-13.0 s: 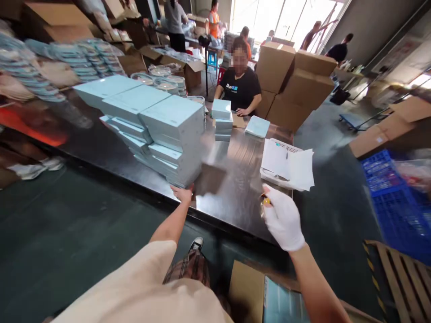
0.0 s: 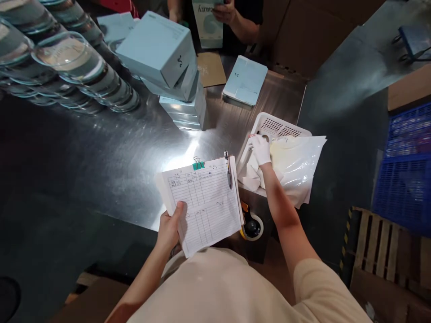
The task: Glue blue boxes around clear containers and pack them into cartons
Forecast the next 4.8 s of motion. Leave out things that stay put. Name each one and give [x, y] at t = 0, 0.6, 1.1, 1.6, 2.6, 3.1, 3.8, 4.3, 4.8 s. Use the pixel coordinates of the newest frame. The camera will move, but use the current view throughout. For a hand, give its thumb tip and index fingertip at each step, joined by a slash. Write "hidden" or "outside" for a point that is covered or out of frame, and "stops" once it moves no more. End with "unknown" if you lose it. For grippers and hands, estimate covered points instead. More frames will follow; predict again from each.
pad of forms with green clip: [203, 203] [224, 230] [212, 237] [202, 253] [210, 276] [213, 270] [227, 295] [222, 289] [218, 287]
black and clear pen: [228, 170] [255, 189] [250, 187] [277, 211] [280, 250] [337, 319] [296, 273] [291, 268] [290, 270]
left hand: [183, 199]/[184, 198] [202, 217]/[204, 212] [203, 242]/[184, 259] [182, 231]/[189, 217] [185, 247]/[194, 229] [196, 250]/[198, 228] [208, 263]/[208, 236] [205, 266]/[207, 239] [201, 266]/[204, 233]
right hand: [249, 134]/[245, 138] [299, 149]/[280, 157] [248, 183]/[250, 191] [274, 204]/[266, 199] [260, 222]/[260, 218] [304, 268]/[303, 274] [274, 242]/[271, 244] [270, 241]/[267, 241] [270, 243]/[266, 242]

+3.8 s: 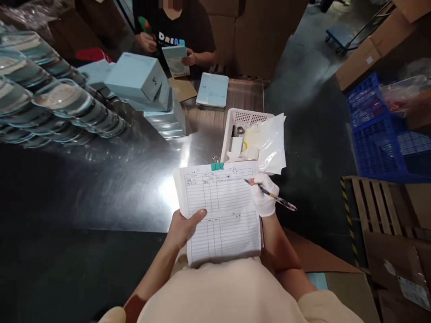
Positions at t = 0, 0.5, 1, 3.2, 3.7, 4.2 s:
pad of forms with green clip: [220, 213] [219, 212] [215, 213] [178, 176] [187, 184] [193, 183]
black and clear pen: [271, 195] [268, 194] [267, 195] [253, 144] [269, 137] [285, 129]
glossy white sheets: [267, 143] [267, 143] [267, 143] [267, 143] [267, 143] [267, 132]
left hand: [206, 208]/[205, 201] [204, 212]/[205, 204] [202, 213]/[202, 202] [176, 179]/[166, 179] [182, 185]/[176, 186] unknown
right hand: [251, 180]/[251, 184] [249, 181]/[248, 184] [249, 182]/[247, 184] [251, 140]/[252, 154] unknown

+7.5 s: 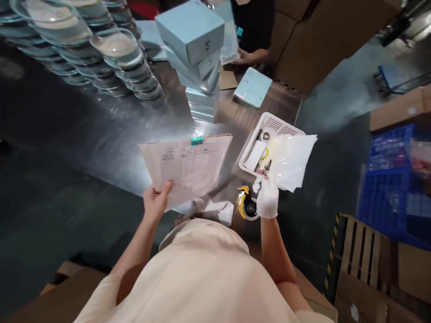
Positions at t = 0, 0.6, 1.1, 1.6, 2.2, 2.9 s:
pad of forms with green clip: [188, 168] [230, 193] [239, 198] [226, 198] [217, 190] [211, 180]
black and clear pen: [265, 171] [272, 165] [273, 175] [254, 168] [244, 154] [251, 164]
left hand: [171, 182]/[166, 186] [206, 204]/[212, 200] [214, 216]/[223, 208] [195, 169]/[215, 185] [232, 166]/[231, 165] [236, 176]/[233, 178]
right hand: [263, 175]/[255, 172] [270, 172]/[270, 169] [271, 176]/[268, 167] [250, 174]/[247, 170] [246, 163]/[246, 152] [249, 178]/[247, 177]

